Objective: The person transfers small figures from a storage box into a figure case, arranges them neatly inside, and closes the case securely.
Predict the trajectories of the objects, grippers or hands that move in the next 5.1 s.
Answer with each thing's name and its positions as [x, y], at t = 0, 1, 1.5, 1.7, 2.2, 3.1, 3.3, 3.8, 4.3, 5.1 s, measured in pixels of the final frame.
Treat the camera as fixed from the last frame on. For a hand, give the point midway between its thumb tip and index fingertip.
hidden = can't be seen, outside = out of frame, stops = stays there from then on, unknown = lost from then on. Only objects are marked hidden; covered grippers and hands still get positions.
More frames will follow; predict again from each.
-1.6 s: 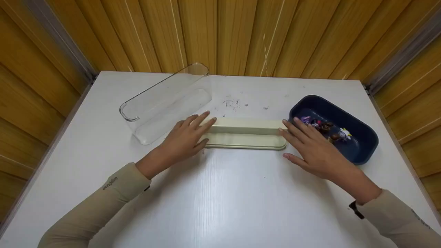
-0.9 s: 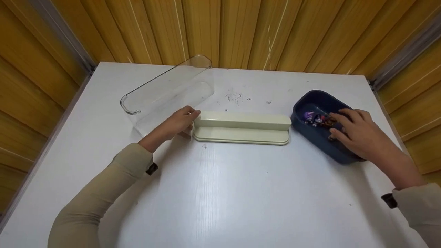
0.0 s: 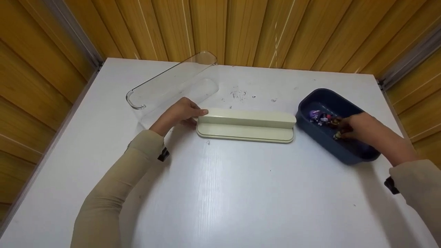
brown-haired figure in yellow shirt: [338, 135] [337, 135] [337, 135] [338, 135] [345, 133] [334, 130] [327, 131] [307, 130] [304, 129] [293, 131]
right hand: [343, 136] [341, 137] [341, 135] [343, 136] [351, 133] [342, 132] [334, 132] [315, 131] [310, 132] [298, 132]

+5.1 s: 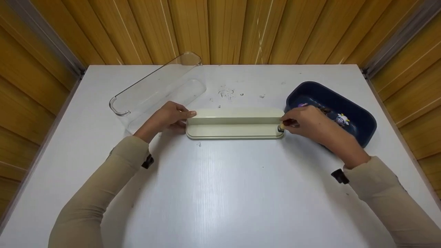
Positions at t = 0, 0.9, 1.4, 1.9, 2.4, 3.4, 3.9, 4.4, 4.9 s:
brown-haired figure in yellow shirt: [283, 126] [272, 127] stops
right hand: [287, 126] [275, 128] [271, 126] [272, 126] [273, 127] [341, 114] [345, 118] [342, 121] [340, 122]

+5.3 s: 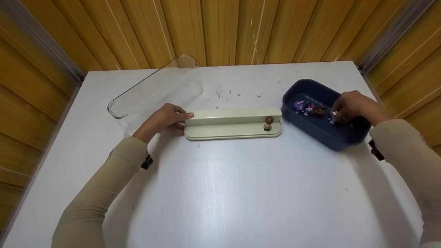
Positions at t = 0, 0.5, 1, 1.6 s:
white and purple figure: [333, 116] [333, 117] [336, 111] [326, 99]
right hand: [336, 119] [336, 121] [338, 112] [328, 101]

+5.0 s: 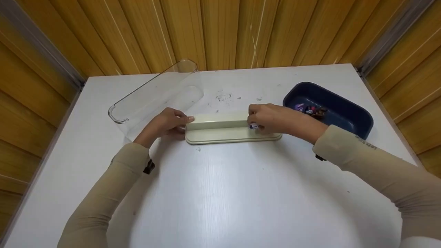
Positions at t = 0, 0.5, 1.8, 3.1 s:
right hand: [258, 131] [256, 130] [259, 130] [325, 106]

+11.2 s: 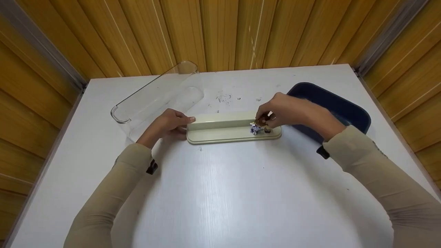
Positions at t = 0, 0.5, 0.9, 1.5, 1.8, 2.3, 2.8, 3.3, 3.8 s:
dark brown figure: [262, 121] [248, 126] [244, 128] stops
right hand: [266, 126] [252, 132] [247, 134] [245, 132] stops

